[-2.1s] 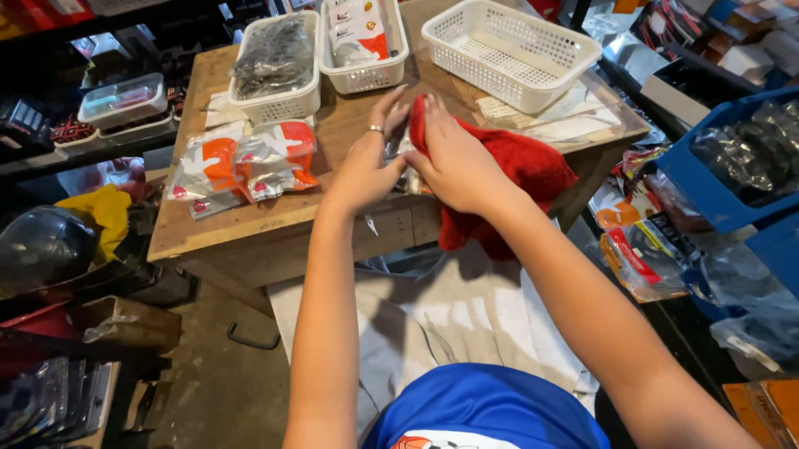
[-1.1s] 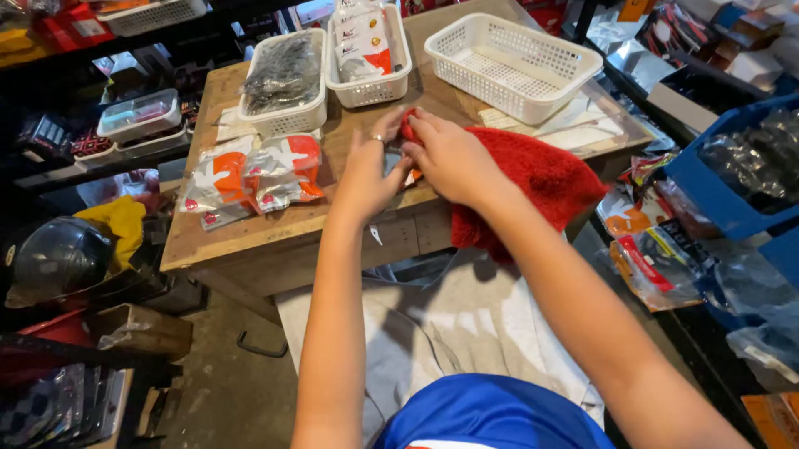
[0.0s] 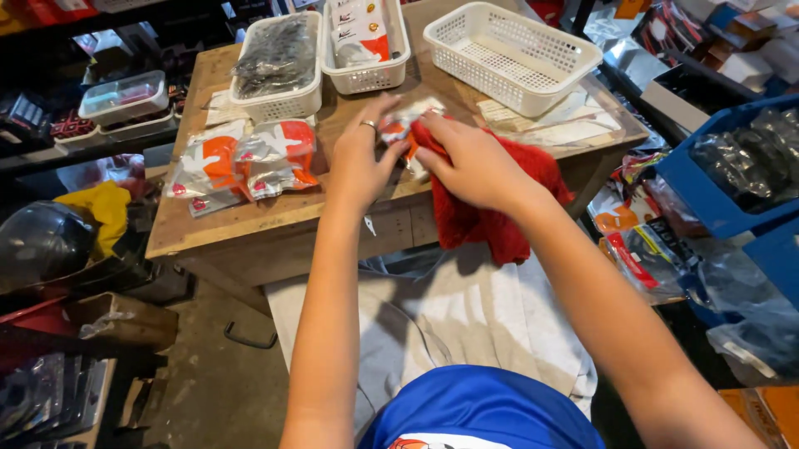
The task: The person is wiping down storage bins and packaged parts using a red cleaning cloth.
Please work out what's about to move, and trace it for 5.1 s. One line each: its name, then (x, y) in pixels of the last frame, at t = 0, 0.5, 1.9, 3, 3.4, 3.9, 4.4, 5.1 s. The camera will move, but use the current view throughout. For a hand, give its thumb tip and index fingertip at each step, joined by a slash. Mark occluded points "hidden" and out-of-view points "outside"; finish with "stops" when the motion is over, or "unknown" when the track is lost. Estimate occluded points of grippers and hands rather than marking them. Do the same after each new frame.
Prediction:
red cleaning cloth: (499, 206) (497, 176) (506, 181) (493, 212) (496, 188) (494, 186) (502, 182) (547, 203)
empty white perforated plastic basket: (512, 56) (512, 56) (512, 56) (512, 56) (512, 56) (512, 56) (512, 56) (500, 78)
silver and orange parts packet: (412, 127) (427, 146) (410, 156) (423, 166) (401, 120) (204, 87) (230, 128) (233, 129)
left hand: (404, 145)/(398, 97) (420, 158)/(419, 139) (431, 172)/(413, 143) (440, 190)/(419, 121) (423, 144)/(397, 114) (253, 82)/(191, 70) (267, 118)/(241, 120) (386, 114)/(374, 85)
right hand: (422, 155)/(416, 123) (498, 111)/(485, 95) (407, 147)/(426, 145) (442, 133)/(443, 156) (509, 94)/(487, 119) (495, 103)/(474, 122) (513, 90)/(490, 108) (535, 147)/(552, 135)

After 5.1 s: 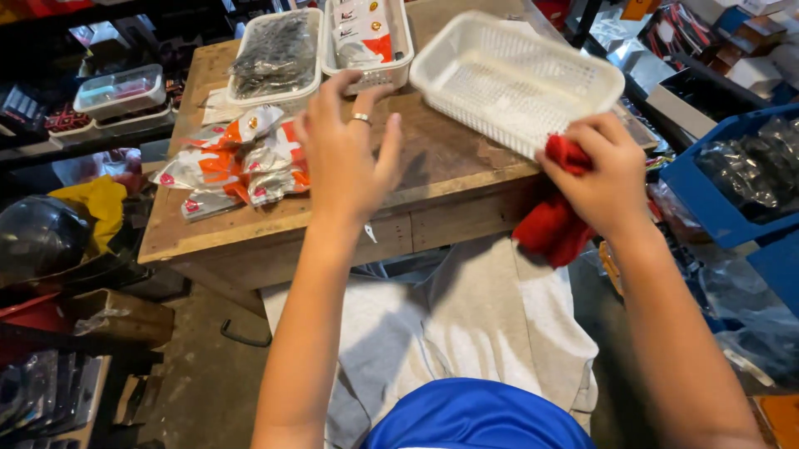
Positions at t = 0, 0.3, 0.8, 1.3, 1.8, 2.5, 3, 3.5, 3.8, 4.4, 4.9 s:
red cleaning cloth: (556, 212) (583, 249) (627, 175) (543, 159) (531, 170) (612, 158) (551, 167) (523, 198) (550, 169) (523, 199) (531, 187)
empty white perforated plastic basket: (514, 85) (521, 133) (505, 93) (481, 90) (500, 91) (497, 99) (500, 96) (504, 94) (509, 94) (506, 103) (512, 102)
left hand: (396, 118)/(384, 88) (423, 108)/(394, 65) (416, 110)/(395, 76) (430, 129)/(393, 83) (451, 132)/(421, 91) (435, 136)/(410, 94) (434, 134)/(413, 95) (432, 133)/(413, 89) (459, 128)/(426, 106) (458, 126)/(428, 102) (457, 125)/(434, 112)
right hand: (545, 155)/(563, 144) (592, 221)/(594, 203) (692, 94)/(684, 63) (583, 57)/(600, 48) (445, 169)/(442, 160) (659, 87)/(648, 76) (459, 192)/(464, 149) (502, 165)/(508, 134) (477, 162)/(499, 146) (496, 155)/(525, 133) (430, 205)/(452, 156)

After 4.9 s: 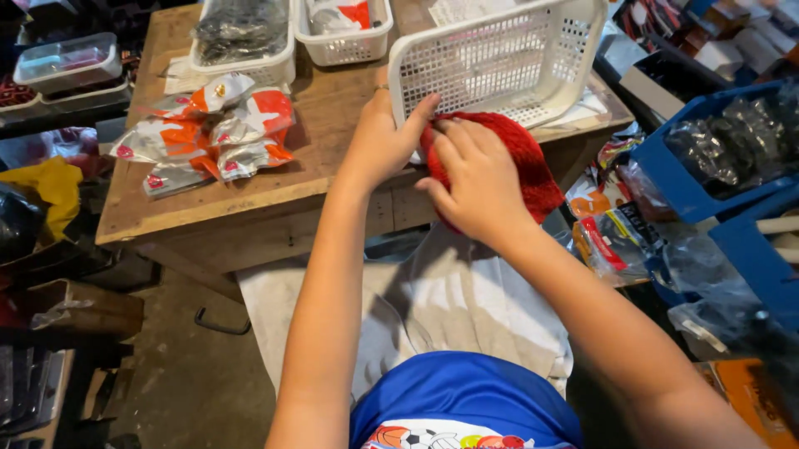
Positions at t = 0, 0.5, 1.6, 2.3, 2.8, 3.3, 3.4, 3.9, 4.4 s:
red cleaning cloth: (514, 162) (515, 177) (512, 161) (516, 161) (536, 161) (512, 185) (512, 181) (495, 186) (512, 192)
left hand: (439, 95)/(414, 83) (437, 93)/(412, 80) (422, 91)/(404, 75) (422, 94)/(412, 85) (425, 92)/(410, 84) (419, 94)/(402, 90) (422, 90)/(404, 90) (407, 86)/(402, 84) (412, 92)/(407, 87)
right hand: (411, 181)/(433, 130) (498, 123)/(516, 103) (400, 174)/(412, 138) (417, 152)/(421, 142) (465, 137)/(465, 137) (521, 131)/(512, 114) (532, 124)/(526, 107) (406, 174)/(402, 149) (531, 134)/(530, 107)

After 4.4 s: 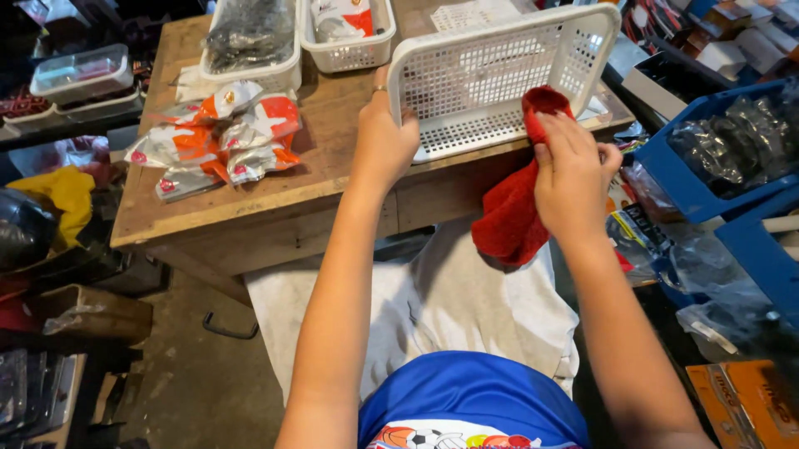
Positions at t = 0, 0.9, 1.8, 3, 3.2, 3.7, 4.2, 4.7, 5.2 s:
red cleaning cloth: (517, 200) (527, 205) (509, 205) (519, 191) (519, 195) (514, 187) (509, 184) (522, 159) (509, 175)
empty white perforated plastic basket: (499, 81) (507, 83) (500, 82) (508, 74) (505, 79) (504, 75) (509, 68) (392, 71) (398, 69)
left hand: (417, 103)/(412, 98) (418, 103)/(418, 96) (439, 93)/(417, 91) (443, 119)/(422, 78) (442, 120)/(421, 77) (440, 114)/(421, 80) (465, 20)/(442, 5) (348, 100)/(335, 68) (354, 99)/(354, 70)
right hand: (535, 143)/(534, 116) (542, 150)/(539, 125) (511, 140)/(506, 124) (440, 159)/(427, 147) (440, 156)/(428, 148) (428, 165)/(425, 147) (424, 170)/(413, 137) (414, 160)/(417, 137) (411, 153)/(416, 129)

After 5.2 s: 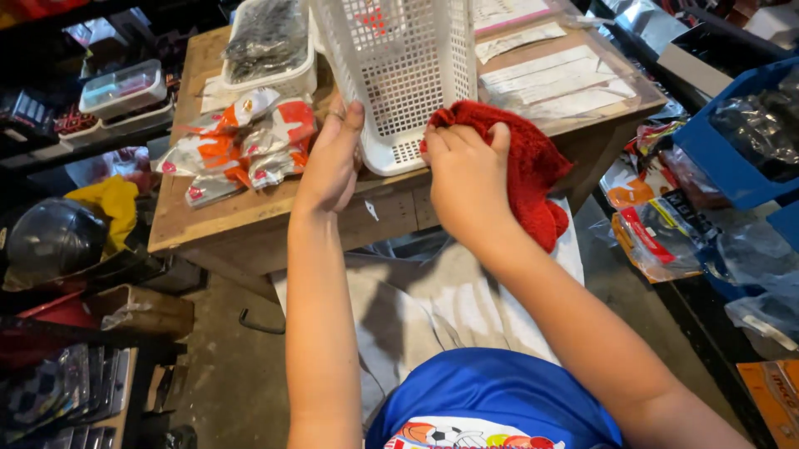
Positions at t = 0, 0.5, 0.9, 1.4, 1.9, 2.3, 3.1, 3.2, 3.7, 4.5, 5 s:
red cleaning cloth: (522, 168) (493, 172) (511, 170) (488, 180) (448, 168) (455, 170) (511, 197) (523, 193) outside (449, 126) (416, 191)
empty white perforated plastic basket: (402, 69) (405, 68) (419, 74) (410, 57) (375, 60) (375, 46) (473, 88) (475, 88) (333, 37) (400, 88) (448, 109)
left hand: (360, 101)/(360, 73) (372, 98)/(360, 78) (388, 126)/(384, 93) (391, 135)/(377, 101) (415, 147)/(403, 130) (382, 116)/(367, 94) (355, 85)/(390, 110) (357, 83)/(398, 114) (203, 102)/(233, 54) (273, 119)/(324, 146) (339, 105)/(369, 107)
right hand: (420, 151)/(425, 127) (396, 161)/(392, 137) (429, 158)/(430, 153) (401, 150)/(389, 148) (419, 168)/(423, 131) (425, 163)/(426, 133) (515, 130)/(519, 111) (518, 126)/(522, 106) (416, 47)/(424, 34) (409, 135)/(412, 117) (381, 192)/(381, 183)

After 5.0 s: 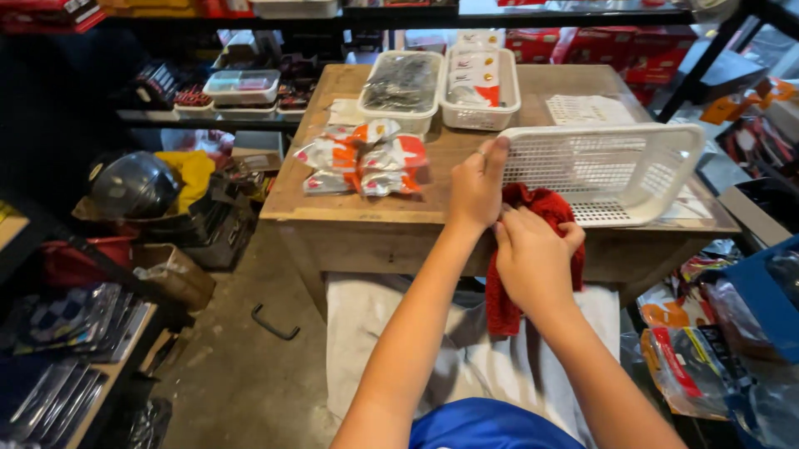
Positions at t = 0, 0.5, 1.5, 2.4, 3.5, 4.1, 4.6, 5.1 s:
red cleaning cloth: (531, 231) (565, 258) (514, 255) (516, 249) (508, 256) (567, 262) (517, 263) (567, 271)
left hand: (505, 140)/(513, 150) (508, 142)/(508, 148) (511, 150)/(511, 145) (510, 152)/(518, 157) (498, 126)/(501, 175) (495, 126)/(503, 170) stops
right hand: (500, 222)/(498, 215) (572, 200)/(597, 187) (503, 239)/(506, 206) (507, 249)/(515, 210) (495, 253)/(532, 202) (570, 240)/(616, 195) (533, 226)/(539, 197) (578, 250)/(576, 217)

